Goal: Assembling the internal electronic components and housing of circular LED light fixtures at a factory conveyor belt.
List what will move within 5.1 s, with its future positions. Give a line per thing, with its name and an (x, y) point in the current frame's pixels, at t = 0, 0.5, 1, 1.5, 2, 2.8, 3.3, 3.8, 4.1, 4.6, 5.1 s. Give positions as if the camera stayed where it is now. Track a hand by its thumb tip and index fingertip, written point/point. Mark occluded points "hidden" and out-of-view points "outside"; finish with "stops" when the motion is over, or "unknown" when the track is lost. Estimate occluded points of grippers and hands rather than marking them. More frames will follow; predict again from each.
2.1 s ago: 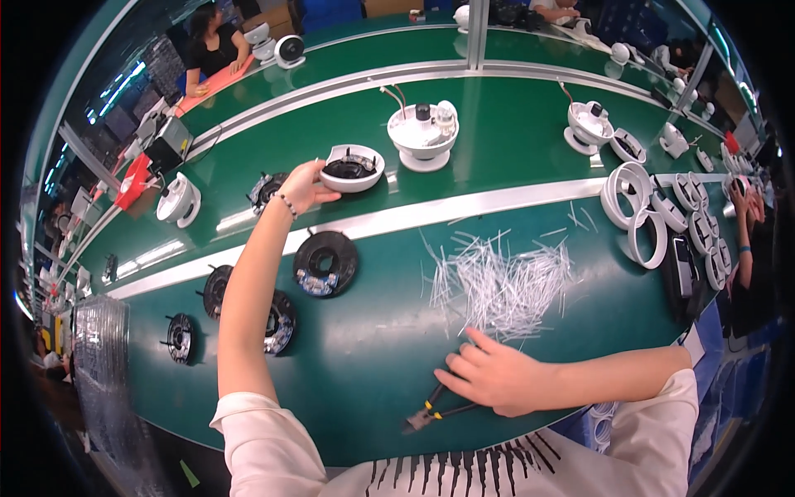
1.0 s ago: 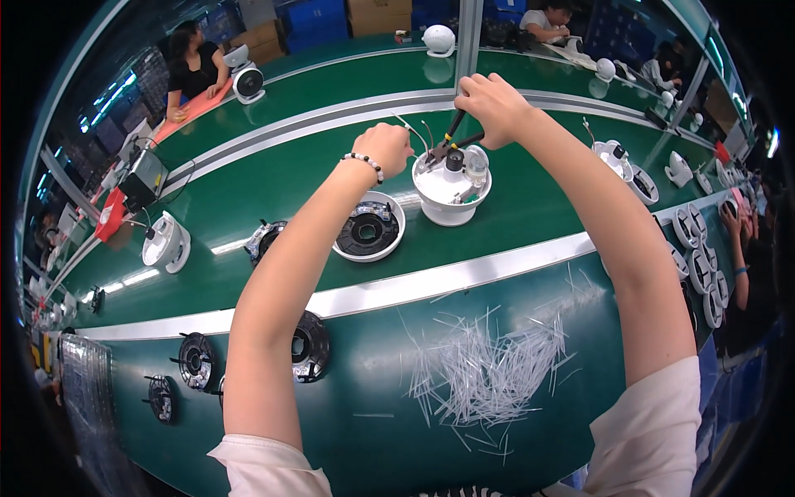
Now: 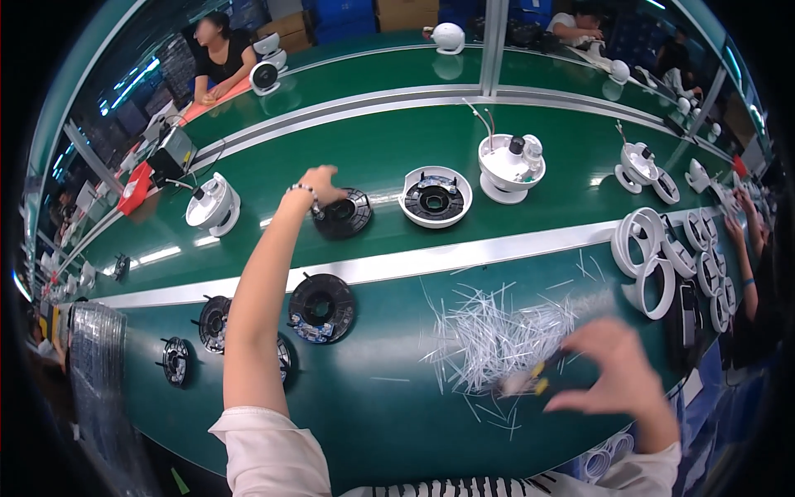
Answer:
black and yellow cutting pliers: (532, 380) (438, 447) stops
black disc with circuit board: (342, 212) (404, 215) (408, 254) (397, 266) (388, 302) (439, 350) (419, 361) (420, 359) (416, 364) (399, 343) (409, 324)
white plastic housing ring: (655, 290) (655, 290) (666, 282) (630, 368) (608, 374) (478, 344) (424, 360) (424, 348) (416, 354) (402, 327) (410, 322)
left hand: (345, 190)/(338, 170) (368, 201)/(377, 190) (363, 252)/(373, 204) (392, 297)/(393, 231) (340, 295)/(391, 240) (428, 395)/(467, 312) (383, 291)/(442, 301) (353, 285)/(451, 294) (357, 284)/(448, 297) (352, 301)/(416, 279) (367, 269)/(425, 285)
right hand: (552, 397)/(570, 346) (446, 466)/(461, 423) (642, 286)/(652, 278) (605, 383)/(611, 382) (582, 389)/(639, 333) (456, 400)/(542, 288) (403, 413)/(477, 302) (404, 401)/(476, 295) (405, 405)/(449, 292) (380, 378)/(450, 278) (425, 353)/(426, 320)

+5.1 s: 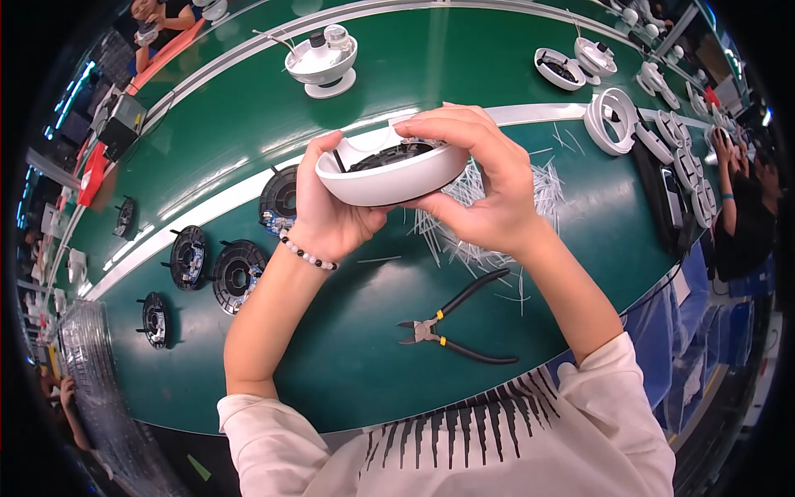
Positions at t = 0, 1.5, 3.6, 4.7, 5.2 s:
black disc with circuit board: (391, 159) (286, 105) (418, 41) stops
white plastic housing ring: (390, 171) (288, 109) (418, 41) stops
white plastic housing ring: (611, 121) (611, 121) (611, 121) (610, 123) (535, 101)
left hand: (336, 130)/(398, 143) (259, 110)/(274, 119) (108, 106)/(106, 75) (153, 82)/(153, 34) (204, 136)/(190, 117)
right hand: (413, 195)/(411, 134) (494, 371)/(451, 305) (488, 334)/(472, 299) (592, 110)/(597, 112) (568, 161)/(560, 154)

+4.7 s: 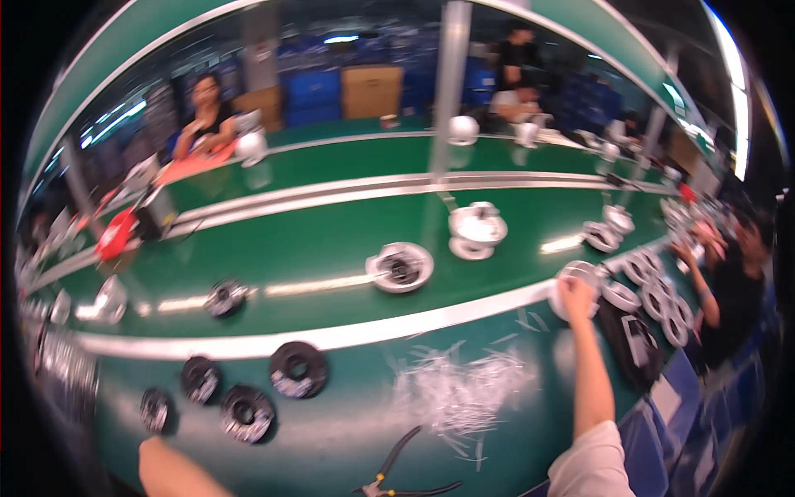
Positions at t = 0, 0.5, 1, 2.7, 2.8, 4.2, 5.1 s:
black disc with circuit board: (226, 298) (226, 298) (248, 299) (341, 396) (340, 396) (320, 370) (336, 358)
white plastic housing ring: (576, 288) (489, 308) (369, 461) (366, 387) (367, 387) (327, 360) (340, 364)
left hand: (207, 257)/(207, 205) (227, 278)/(218, 256) (248, 291)/(242, 279) (307, 354)/(351, 343) (304, 355)/(350, 343) (268, 340)/(317, 328) (296, 336)/(344, 340)
right hand: (559, 281)/(565, 280) (513, 353)/(505, 350) (415, 489)/(388, 453) (364, 448)/(388, 340) (366, 451)/(390, 339) (322, 425)/(342, 332) (365, 404)/(358, 348)

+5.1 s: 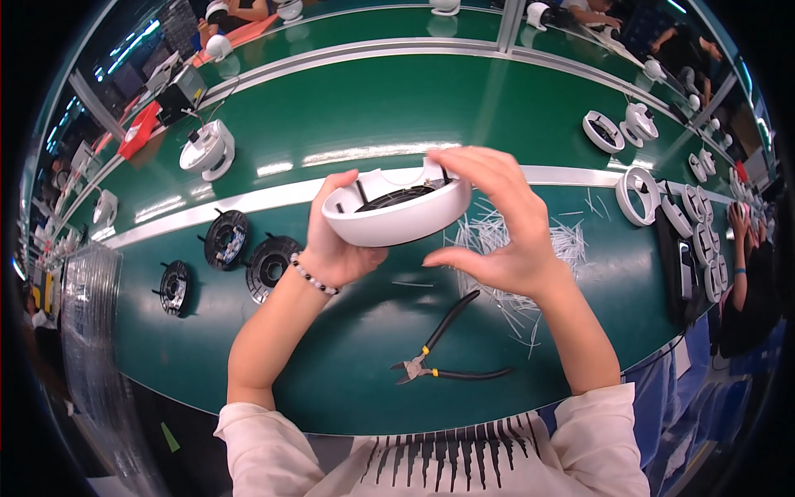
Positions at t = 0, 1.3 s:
black disc with circuit board: (397, 199) (401, 123)
white plastic housing ring: (397, 211) (401, 126)
white plastic housing ring: (637, 196) (450, 342)
left hand: (352, 169)/(409, 178) (356, 195)/(351, 175)
right hand: (438, 252)/(449, 167) (501, 366)/(494, 364)

